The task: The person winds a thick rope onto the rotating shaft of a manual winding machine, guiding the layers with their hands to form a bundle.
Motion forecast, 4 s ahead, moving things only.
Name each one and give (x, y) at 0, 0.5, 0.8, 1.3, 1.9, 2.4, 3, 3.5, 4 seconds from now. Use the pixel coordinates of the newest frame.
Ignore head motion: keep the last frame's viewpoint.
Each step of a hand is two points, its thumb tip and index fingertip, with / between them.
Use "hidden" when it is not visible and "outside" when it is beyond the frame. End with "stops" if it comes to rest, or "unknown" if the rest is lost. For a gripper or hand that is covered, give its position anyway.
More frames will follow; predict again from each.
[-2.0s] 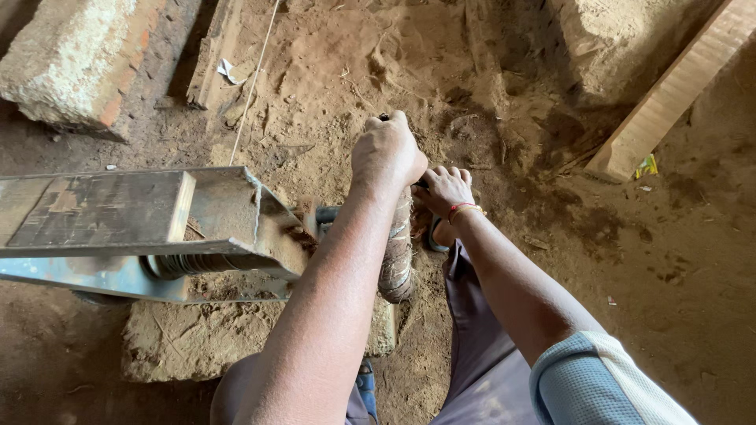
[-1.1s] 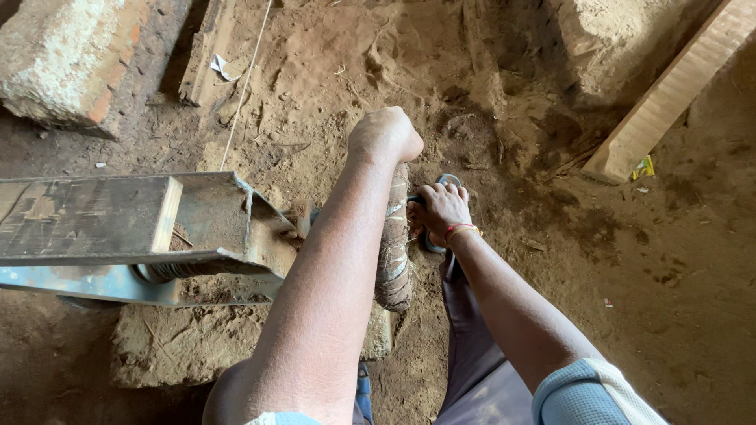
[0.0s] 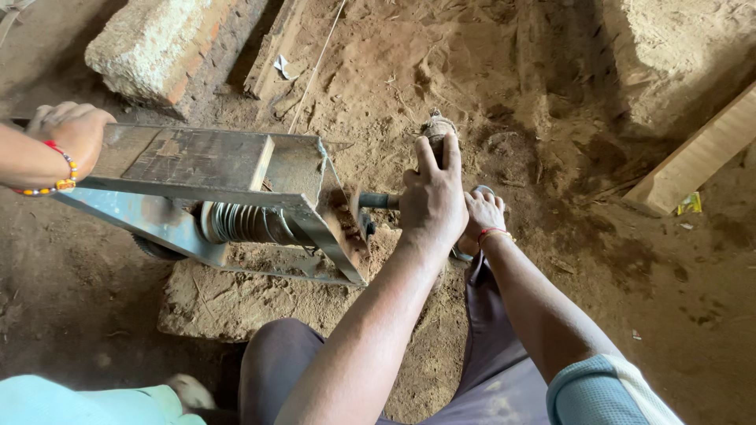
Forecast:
left hand: (453, 195)/(444, 131) (454, 175)/(449, 117) (452, 168)/(449, 112) (448, 161)/(444, 119) (451, 150)/(444, 118) (451, 145)/(443, 115) (453, 143)/(445, 115) (451, 145)/(447, 117) (453, 139)/(445, 129)
right hand: (461, 212)/(461, 199) (452, 218)/(460, 206) (455, 217)/(458, 206) (448, 226)/(455, 212) (448, 232)/(453, 217) (451, 239)/(454, 222) (444, 281)/(437, 240) (442, 279)/(437, 243) (448, 265)/(436, 237)

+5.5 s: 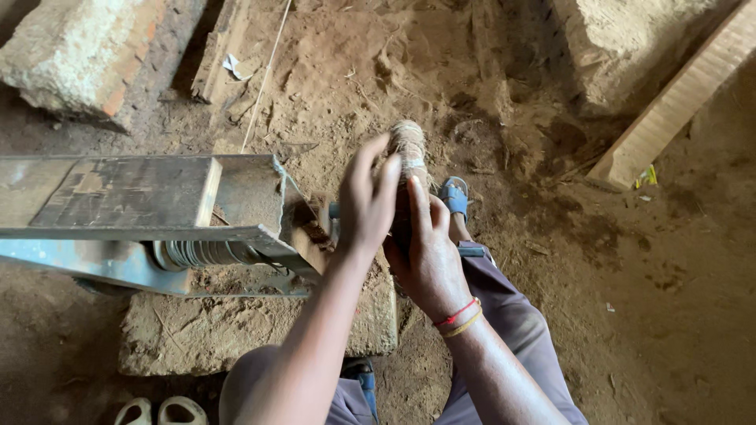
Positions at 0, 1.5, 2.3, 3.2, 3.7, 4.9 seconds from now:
rope-wrapped winding wheel with crank handle: (406, 203) (411, 222) (417, 221) (411, 215) stops
left hand: (390, 162)/(383, 139) (434, 302)/(415, 252) (420, 312)/(402, 250) (423, 307)/(420, 252) (421, 305)/(421, 263) (392, 291)/(403, 234)
right hand: (389, 242)/(420, 178) (385, 187)/(393, 135) (390, 169)/(397, 128) (383, 164)/(391, 127) (386, 157)/(392, 125) (387, 149)/(389, 126)

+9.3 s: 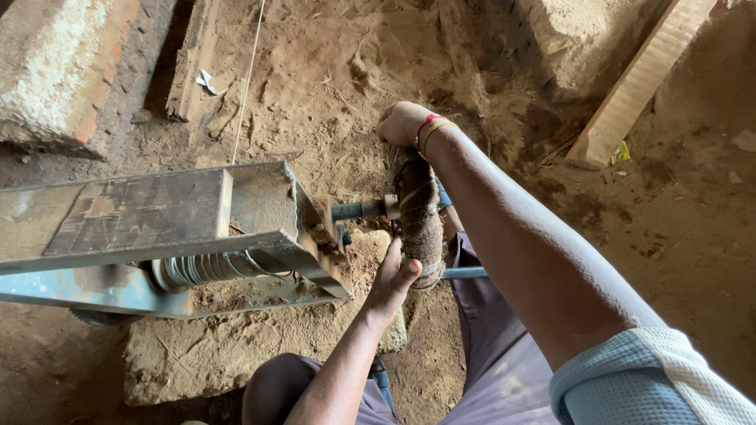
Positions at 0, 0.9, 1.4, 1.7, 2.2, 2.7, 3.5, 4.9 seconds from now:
left hand: (413, 269)/(412, 230) (410, 277)/(410, 225) (415, 265)/(411, 229) (414, 261)/(414, 230) (417, 258)/(403, 230) (414, 244)/(402, 231) (436, 300)/(411, 254) (443, 282)/(429, 257)
right hand: (384, 134)/(379, 132) (380, 137)/(377, 131) (393, 131)/(387, 133) (393, 134)/(392, 134) (380, 178)/(384, 128) (389, 161)/(384, 135) (388, 147)/(375, 134) (387, 132)/(374, 129)

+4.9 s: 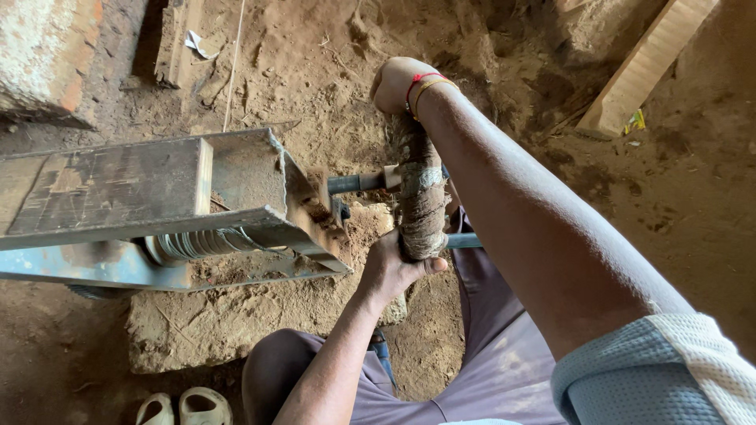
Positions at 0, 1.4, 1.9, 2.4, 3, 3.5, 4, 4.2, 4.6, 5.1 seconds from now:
rope-wrapped winding wheel with crank handle: (421, 170) (420, 166) (414, 188) (411, 190) (418, 183) stops
left hand: (445, 265)/(430, 238) (432, 247)/(436, 230) (435, 253)/(434, 232) (429, 243)/(431, 236) (430, 262)/(421, 222) (438, 278)/(416, 221) (443, 279)/(426, 229) (444, 279)/(430, 231) (448, 279)/(429, 237) (407, 270)/(420, 215)
right hand: (388, 104)/(374, 101) (386, 66)/(388, 58) (378, 164)/(382, 131) (384, 148)/(378, 123) (390, 130)/(377, 119) (388, 130)/(373, 120) (387, 122)/(375, 110) (389, 118)/(374, 109) stops

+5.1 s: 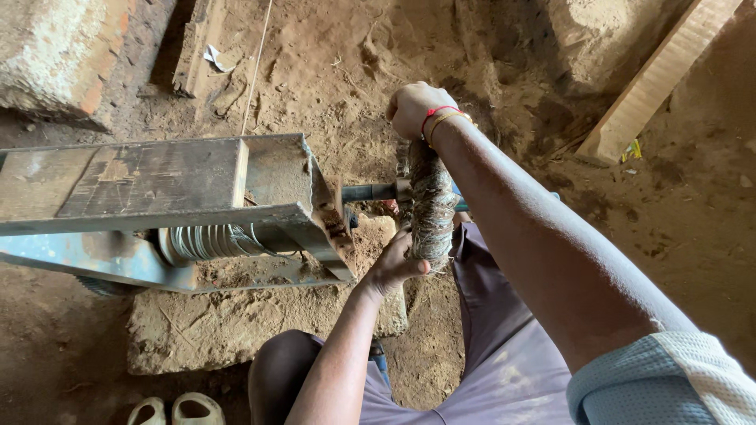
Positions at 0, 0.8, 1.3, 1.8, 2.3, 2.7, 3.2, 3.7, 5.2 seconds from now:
left hand: (421, 270)/(430, 220) (432, 243)/(432, 252) (430, 250)/(436, 257) (428, 242)/(432, 258) (423, 237)/(428, 233) (419, 273)/(420, 220) (431, 255)/(430, 227) (430, 244)/(433, 232) (426, 225)/(423, 225)
right hand: (406, 123)/(390, 119) (407, 111)/(386, 114) (401, 113)/(404, 77) (403, 154)/(401, 118) (403, 142)/(399, 119) (400, 142)/(395, 121) (402, 128)/(397, 114) (401, 125)/(395, 117) (450, 88)/(468, 100)

